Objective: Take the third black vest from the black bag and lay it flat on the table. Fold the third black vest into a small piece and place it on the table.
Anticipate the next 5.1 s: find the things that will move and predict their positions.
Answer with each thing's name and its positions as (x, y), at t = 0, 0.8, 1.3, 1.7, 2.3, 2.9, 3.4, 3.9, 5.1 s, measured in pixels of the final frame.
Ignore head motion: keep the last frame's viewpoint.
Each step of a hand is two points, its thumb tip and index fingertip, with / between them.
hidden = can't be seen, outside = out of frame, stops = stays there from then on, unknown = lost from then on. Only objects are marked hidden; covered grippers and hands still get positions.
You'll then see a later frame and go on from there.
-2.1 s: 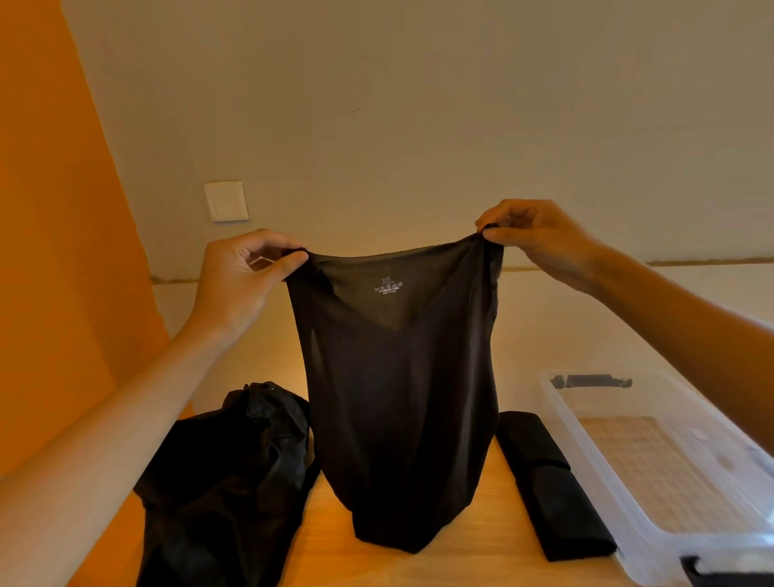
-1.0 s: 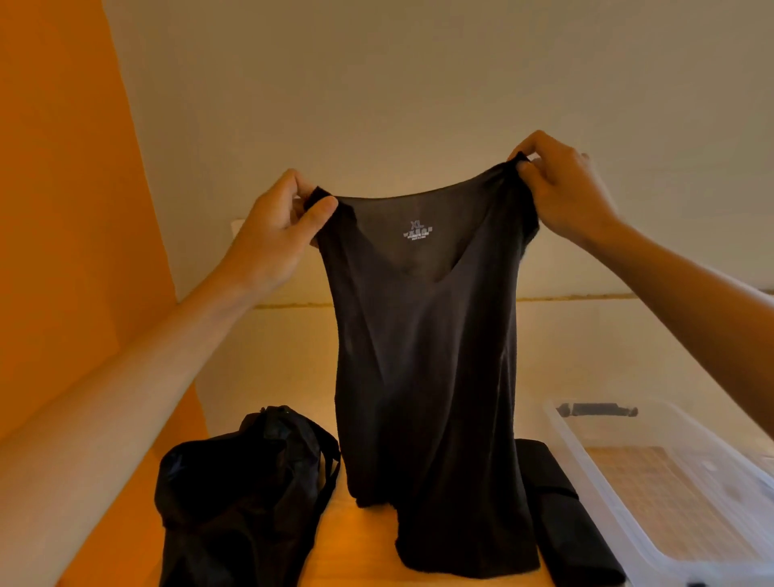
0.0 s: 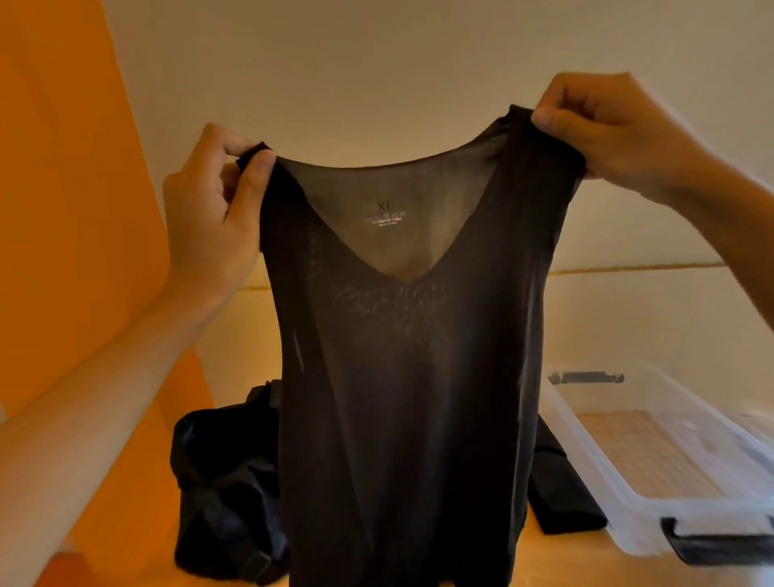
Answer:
black V-neck vest: (409, 399) (437, 486) (440, 535) (440, 529) (429, 535) (430, 559) (431, 563) outside outside
left hand: (271, 141)/(268, 155) (373, 330)/(370, 337) (420, 474)/(407, 448) (405, 492)/(392, 459) outside outside outside outside outside
right hand: (537, 116)/(534, 136) (459, 325)/(469, 335) (439, 444)/(445, 425) (471, 483)/(475, 459) (540, 580)/(556, 585) outside outside outside outside

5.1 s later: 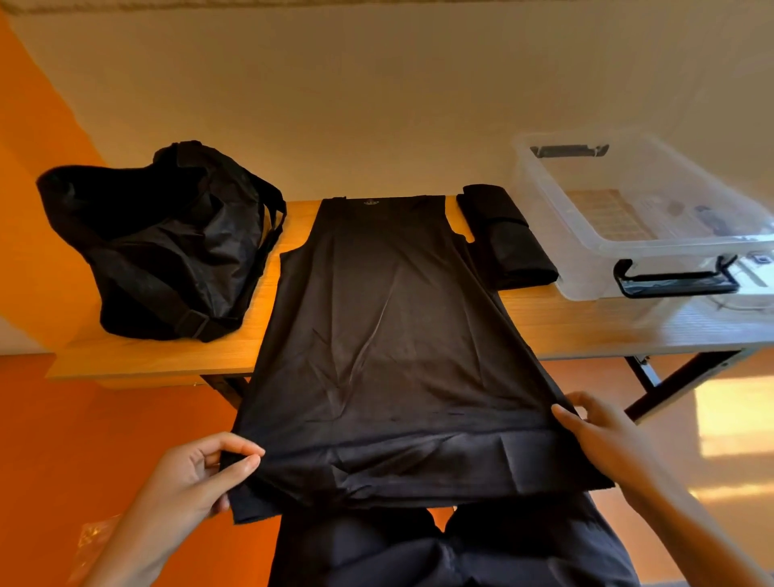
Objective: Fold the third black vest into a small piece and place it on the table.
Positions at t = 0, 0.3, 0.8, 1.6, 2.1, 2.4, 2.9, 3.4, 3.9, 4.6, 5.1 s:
black V-neck vest: (393, 351) (391, 340) (384, 348) (379, 314) (385, 319) (387, 315) (383, 307) (383, 307) (383, 307) (383, 327) (384, 354)
left hand: (257, 460)/(264, 460) (270, 457)/(264, 458) (242, 491)/(231, 482) (345, 267)/(328, 237) (371, 223)/(353, 199) (371, 215)/(355, 191) (354, 282)/(339, 251) (318, 339)/(299, 303) (284, 413)/(246, 388) (259, 428)/(256, 435) (233, 437)/(250, 432)
right hand: (554, 405)/(547, 412) (555, 402)/(554, 434) (519, 424)/(545, 444) (412, 257)/(432, 227) (394, 211)/(409, 193) (396, 204)/(410, 182) (420, 264)/(436, 239) (435, 335)/(442, 297) (487, 395)/(511, 375) (528, 396)/(531, 412) (506, 431)/(522, 397)

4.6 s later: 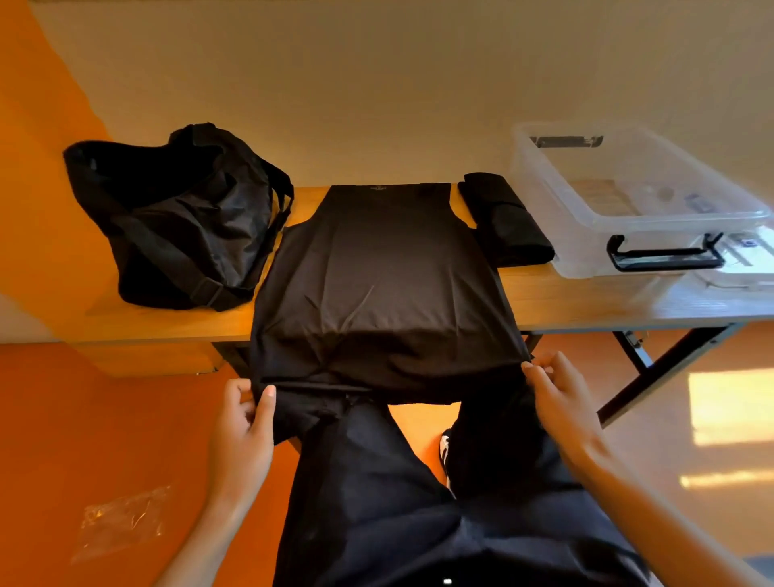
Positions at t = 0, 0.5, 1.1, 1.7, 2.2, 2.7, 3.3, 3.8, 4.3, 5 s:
black V-neck vest: (387, 300) (389, 324) (392, 327) (393, 326) (391, 313) (388, 299) (388, 277) (386, 266) (388, 266) (377, 259)
left hand: (271, 386)/(267, 393) (248, 389)/(264, 384) (262, 415)/(270, 398) (255, 439)/(271, 393) unknown
right hand: (525, 361)/(527, 375) (504, 389)/(520, 362) (526, 400)/(533, 373) (565, 454)/(545, 391) unknown

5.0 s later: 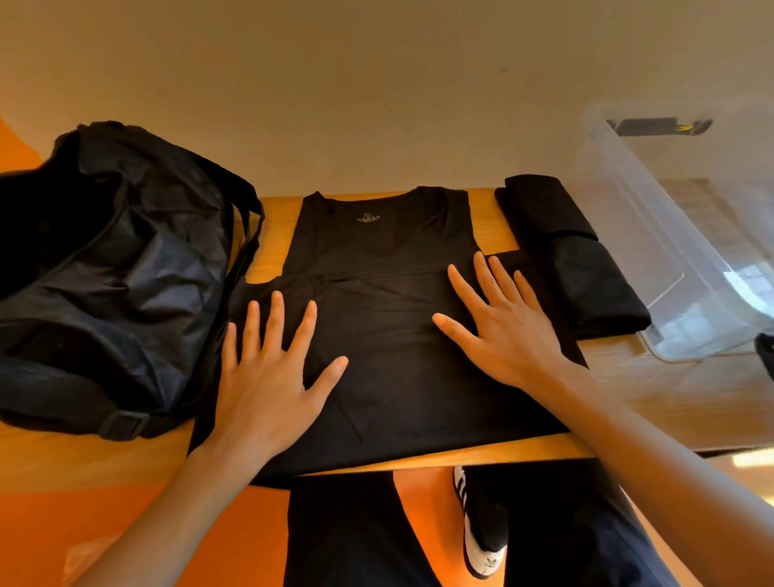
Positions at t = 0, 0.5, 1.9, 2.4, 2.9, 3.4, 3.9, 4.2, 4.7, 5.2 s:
black V-neck vest: (393, 339) (393, 339) (386, 337) (384, 312) (375, 328) (385, 329) stops
left hand: (342, 355)/(309, 298) (316, 326)/(295, 273) (372, 228)/(358, 191) (347, 209)/(319, 177) (319, 187)/(319, 184) (378, 252)/(357, 219) (269, 278)/(273, 253) (271, 271)/(270, 266) (282, 278)/(278, 257) (270, 288)/(264, 264)
right hand: (440, 312)/(455, 259) (442, 317)/(460, 264) (411, 210)/(437, 185) (403, 201)/(423, 175) (435, 187)/(442, 195) (399, 235)/(418, 202) (492, 248)/(496, 238) (495, 252)/(500, 246) (508, 246)/(508, 233) (518, 236)/(517, 235)

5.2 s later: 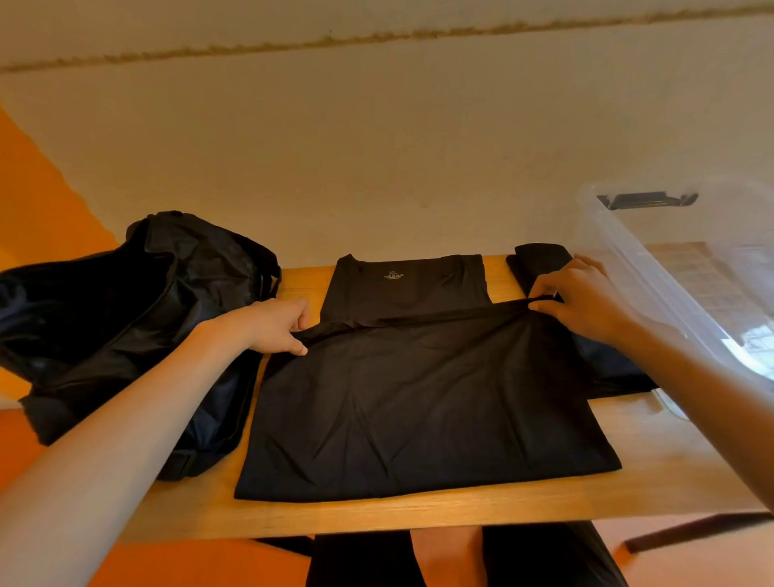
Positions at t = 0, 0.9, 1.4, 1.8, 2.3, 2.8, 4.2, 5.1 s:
black V-neck vest: (417, 385) (412, 362) (405, 372) (405, 372) (405, 372) (405, 372) (367, 347) (377, 356)
left hand: (307, 350)/(301, 329) (308, 297)/(291, 290) (387, 350)/(364, 310) (362, 372)/(337, 329) (358, 425)/(329, 370) (306, 269)/(314, 277) (330, 274)/(343, 279) (337, 257)/(337, 266)
right hand: (530, 300)/(529, 299) (526, 277)/(527, 274) (448, 333)/(458, 293) (450, 349)/(464, 306) (477, 415)/(495, 363) (422, 290)/(427, 283) (359, 271)/(366, 277) (345, 273)/(345, 277)

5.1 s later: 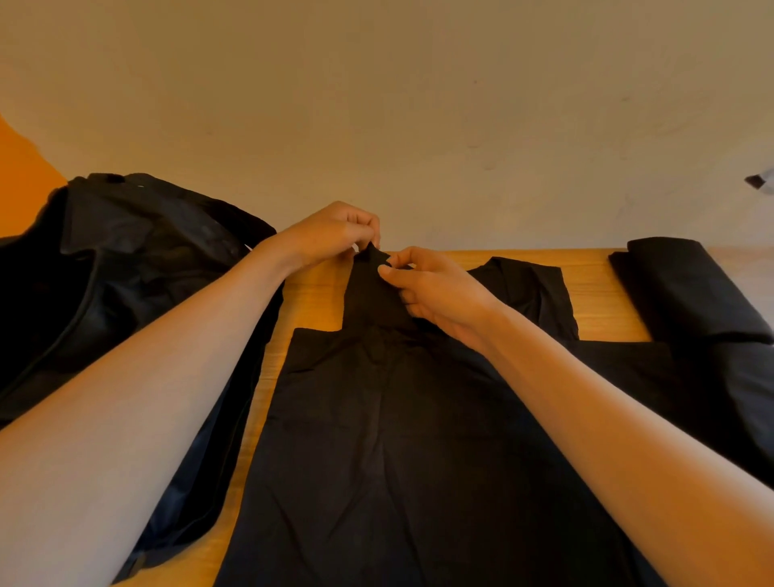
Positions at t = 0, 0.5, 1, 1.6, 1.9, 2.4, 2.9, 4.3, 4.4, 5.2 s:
black V-neck vest: (435, 436) (437, 434) (435, 432) (433, 429) (441, 426) (458, 437) (456, 434) (463, 439) (464, 439) (455, 430)
left hand: (368, 243)/(369, 256) (362, 241)/(369, 237) (377, 248)/(380, 256) (386, 262)/(391, 263) (369, 236)/(374, 230) (442, 354)/(396, 299) (443, 359)/(407, 301) (444, 365)/(409, 308) (444, 367)/(410, 308) (364, 284)/(333, 247)
right hand: (381, 272)/(381, 277) (386, 300)/(391, 288) (392, 294)/(406, 301) (399, 298)/(399, 280) (483, 321)/(504, 271) (422, 259)/(423, 240) (364, 251)/(372, 258) (340, 267)/(343, 233) (347, 264)/(347, 235) (357, 262)/(353, 236)

